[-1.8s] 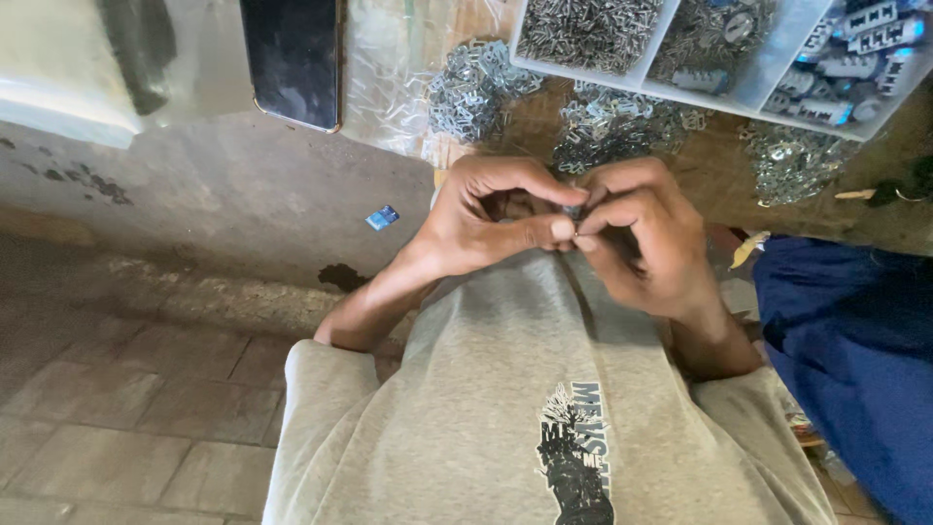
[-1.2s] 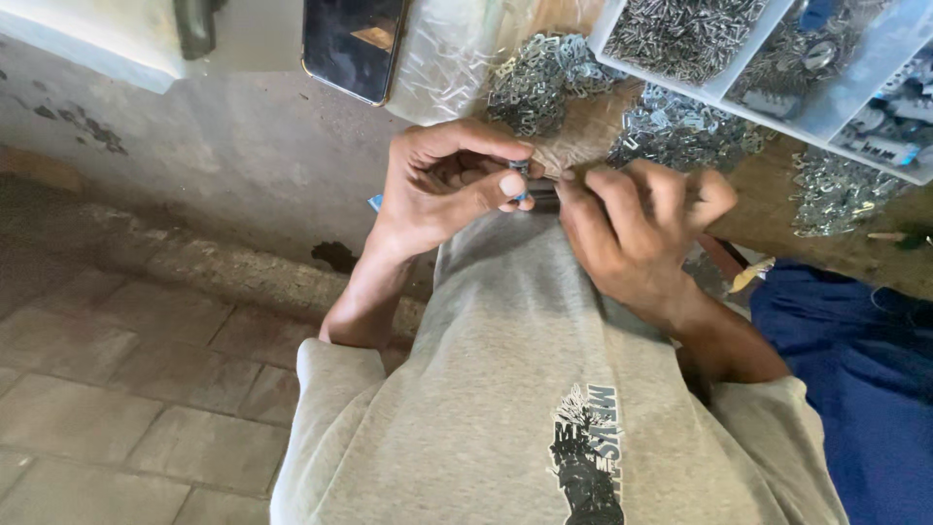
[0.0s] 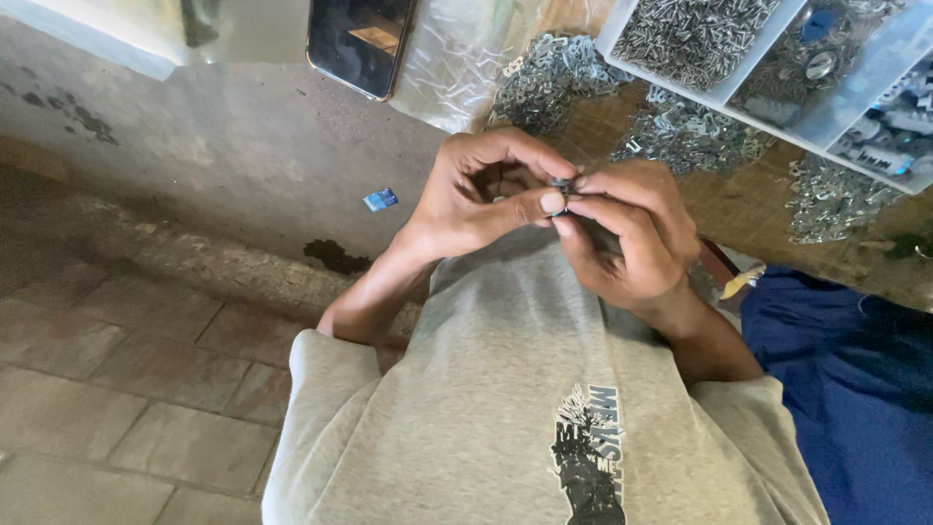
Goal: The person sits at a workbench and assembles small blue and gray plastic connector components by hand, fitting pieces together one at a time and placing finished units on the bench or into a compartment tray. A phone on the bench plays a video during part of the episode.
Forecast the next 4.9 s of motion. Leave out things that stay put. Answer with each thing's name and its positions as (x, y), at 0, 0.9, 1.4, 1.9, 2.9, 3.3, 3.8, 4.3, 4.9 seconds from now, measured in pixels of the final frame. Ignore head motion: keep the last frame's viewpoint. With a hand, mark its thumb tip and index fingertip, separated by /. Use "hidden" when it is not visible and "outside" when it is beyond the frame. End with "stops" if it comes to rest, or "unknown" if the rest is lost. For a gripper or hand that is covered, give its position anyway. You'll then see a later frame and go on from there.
gray cylindrical connector with blue end: (561, 197) (570, 198) (534, 200) (545, 171) (588, 289) (620, 252) (631, 246) (635, 239) (640, 235)
small key with black head: hidden hidden hidden hidden hidden hidden (692, 245) (675, 259) (678, 251)
left hand: (554, 200)/(564, 168) (561, 202)/(575, 169) (529, 199)/(538, 175) (536, 169)/(542, 140) (574, 292)/(595, 272) (606, 261)/(636, 235) (616, 255)/(649, 227) (620, 253)/(654, 221) (625, 248)/(658, 223)
right hand: (565, 206)/(580, 200) (583, 189)/(597, 192) (562, 196)/(604, 135) (556, 189)/(588, 152) (604, 302)/(644, 265) (858, 276)/(899, 256) (721, 272)/(731, 250) (641, 239)/(663, 238) (644, 236)/(665, 236)

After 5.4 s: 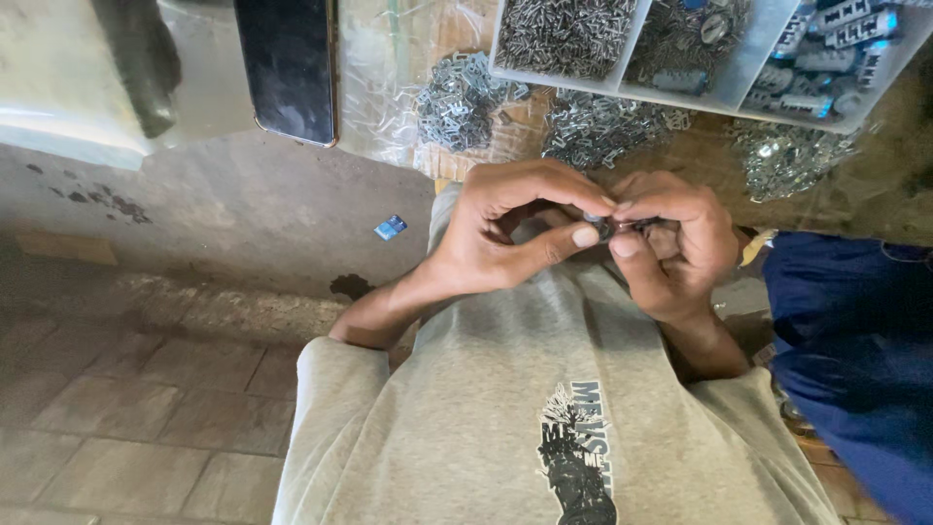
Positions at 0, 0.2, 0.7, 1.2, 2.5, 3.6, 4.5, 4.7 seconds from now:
gray cylindrical connector with blue end: (599, 225) (586, 221) (605, 214) (624, 207) hidden hidden hidden hidden
gray cylindrical connector with blue end: hidden hidden hidden hidden hidden hidden (814, 73) (531, 43)
left hand: (590, 233)/(602, 206) (578, 227)/(576, 208) (580, 225)/(610, 208) (608, 228)/(609, 194) (597, 253)/(635, 228) (621, 191)/(611, 162) (776, 119)/(775, 61) (589, 54)/(535, 23)
right hand: (620, 227)/(633, 208) (640, 212)/(646, 198) (628, 206)/(634, 193) (628, 204)/(631, 192) (580, 271)/(644, 223) (919, 202)/outside (858, 85)/(891, 48) (629, 68)/(663, 24)

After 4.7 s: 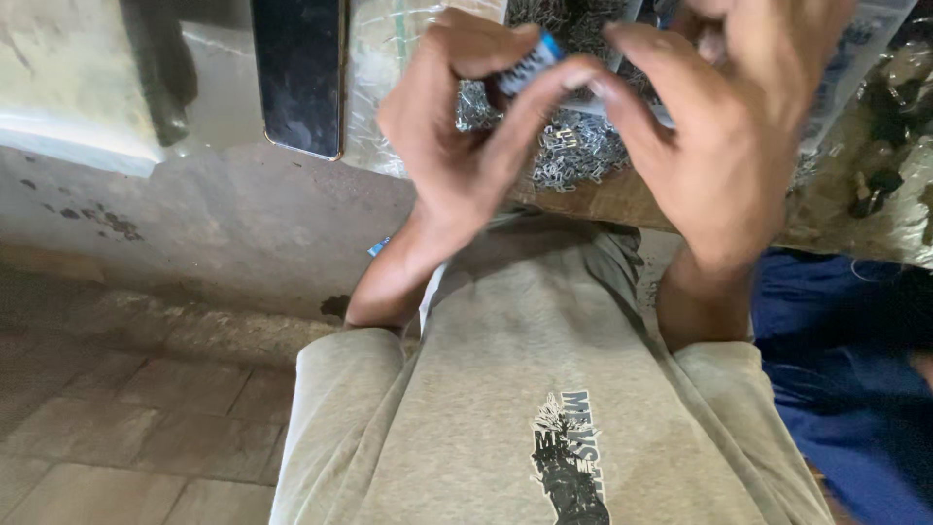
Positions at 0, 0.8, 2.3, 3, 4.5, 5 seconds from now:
gray cylindrical connector with blue end: (525, 67) (573, 69) (569, 54) (548, 54) (567, 53) (570, 61)
left hand: (577, 79)/(529, 50) (559, 87)/(554, 39) (555, 70)/(551, 36) (529, 64)/(528, 29) (547, 63)/(547, 24) (555, 85)/(554, 47)
right hand: (614, 95)/(643, 56) (612, 45)/(637, 46) (586, 55)/(604, 62) (621, 22)/outside (607, 42)/(604, 51) (580, 48)/(614, 63)

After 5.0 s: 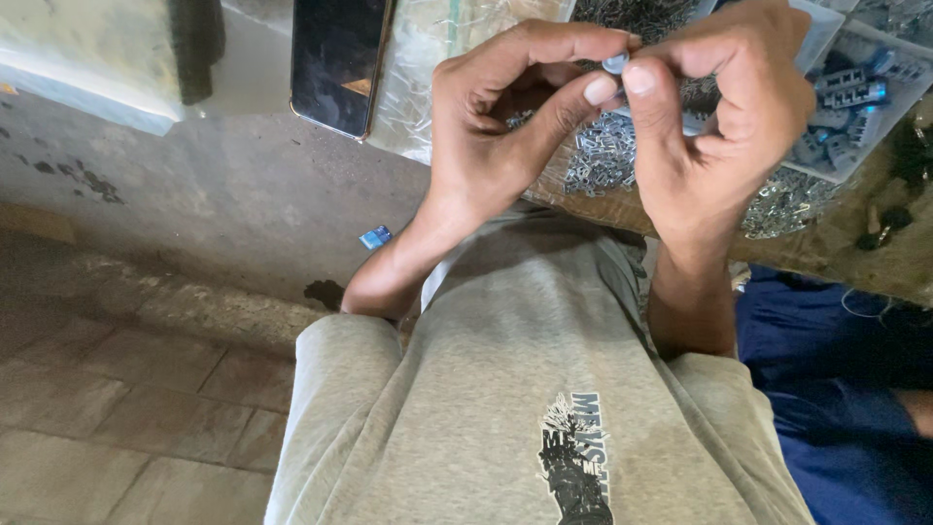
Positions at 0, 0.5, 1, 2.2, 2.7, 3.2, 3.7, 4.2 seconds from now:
gray cylindrical connector with blue end: (617, 67) (602, 79) (590, 70) (623, 74) (577, 72) (556, 184) (585, 222) (585, 237)
left hand: (598, 89)/(603, 51) (580, 83)/(583, 44) (577, 74)/(578, 41) (606, 91)/(618, 55) (535, 71)/(552, 38) (541, 185)/(546, 153) (576, 227)/(580, 198) (576, 240)/(587, 212)
right hand: (630, 55)/(659, 74) (638, 43)/(669, 34) (678, 40)/(676, 19) (623, 95)/(651, 86) outside/(923, 227) (818, 257)/(838, 241) (667, 245)/(698, 220) (634, 251)/(641, 245)

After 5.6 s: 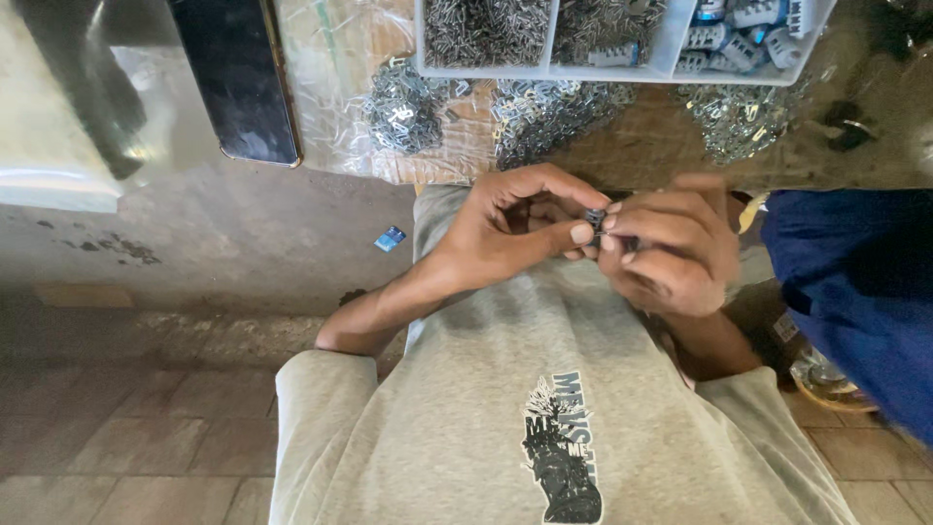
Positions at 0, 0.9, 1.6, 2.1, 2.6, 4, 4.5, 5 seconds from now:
gray cylindrical connector with blue end: (595, 226) (589, 223) (577, 257) (566, 205) (571, 204) (563, 203) (574, 222) (558, 210)
left hand: (582, 233)/(597, 201) (583, 235)/(598, 208) (571, 257)/(587, 230) (560, 221)/(571, 187) (564, 215)/(577, 185) (556, 218)/(564, 188) (568, 240)/(580, 215) (552, 225)/(561, 195)
right hand: (595, 223)/(634, 250) (632, 201)/(642, 190) (583, 257)/(620, 216) (600, 205)/(603, 197) (571, 211)/(600, 223) (592, 200)/(599, 199) (575, 229)/(603, 221) (588, 202)/(595, 204)

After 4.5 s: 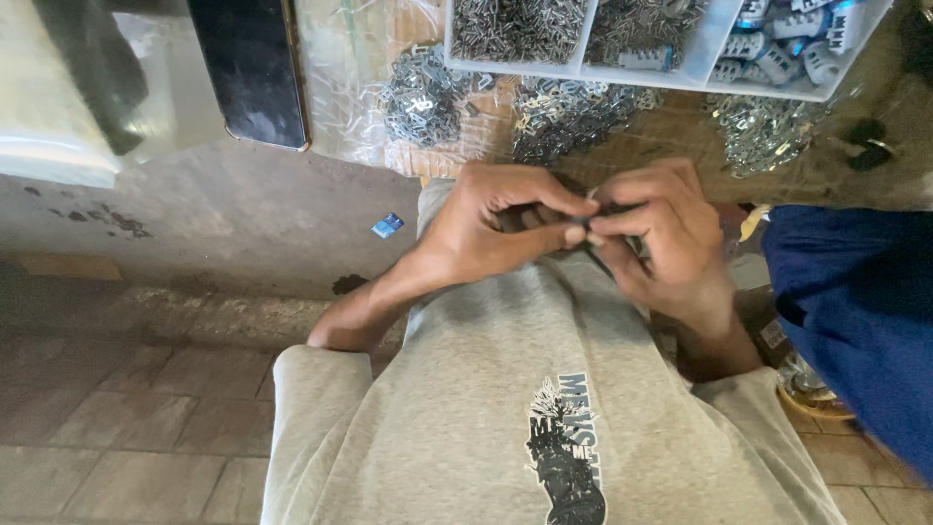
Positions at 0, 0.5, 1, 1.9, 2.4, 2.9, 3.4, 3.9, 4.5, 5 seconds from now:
gray cylindrical connector with blue end: (583, 223) (568, 210) (579, 225) (561, 208) (580, 225) (569, 226) (575, 220) (579, 230) (562, 225) hidden
left hand: (576, 241)/(590, 217) (562, 226)/(572, 196) (571, 242)/(582, 220) (553, 219)/(564, 193) (575, 236)/(584, 210) (570, 245)/(551, 220) (579, 240)/(580, 206) (588, 246)/(586, 210) (555, 240)/(546, 201) (320, 46)/outside
right hand: (584, 231)/(613, 225) (598, 204)/(606, 206) (573, 228)/(606, 220) (566, 221)/(585, 226) (635, 236)/(649, 229) (895, 174)/(883, 156) (610, 206)/(625, 183) (618, 220)/(624, 200) (587, 243)/(597, 217) unknown

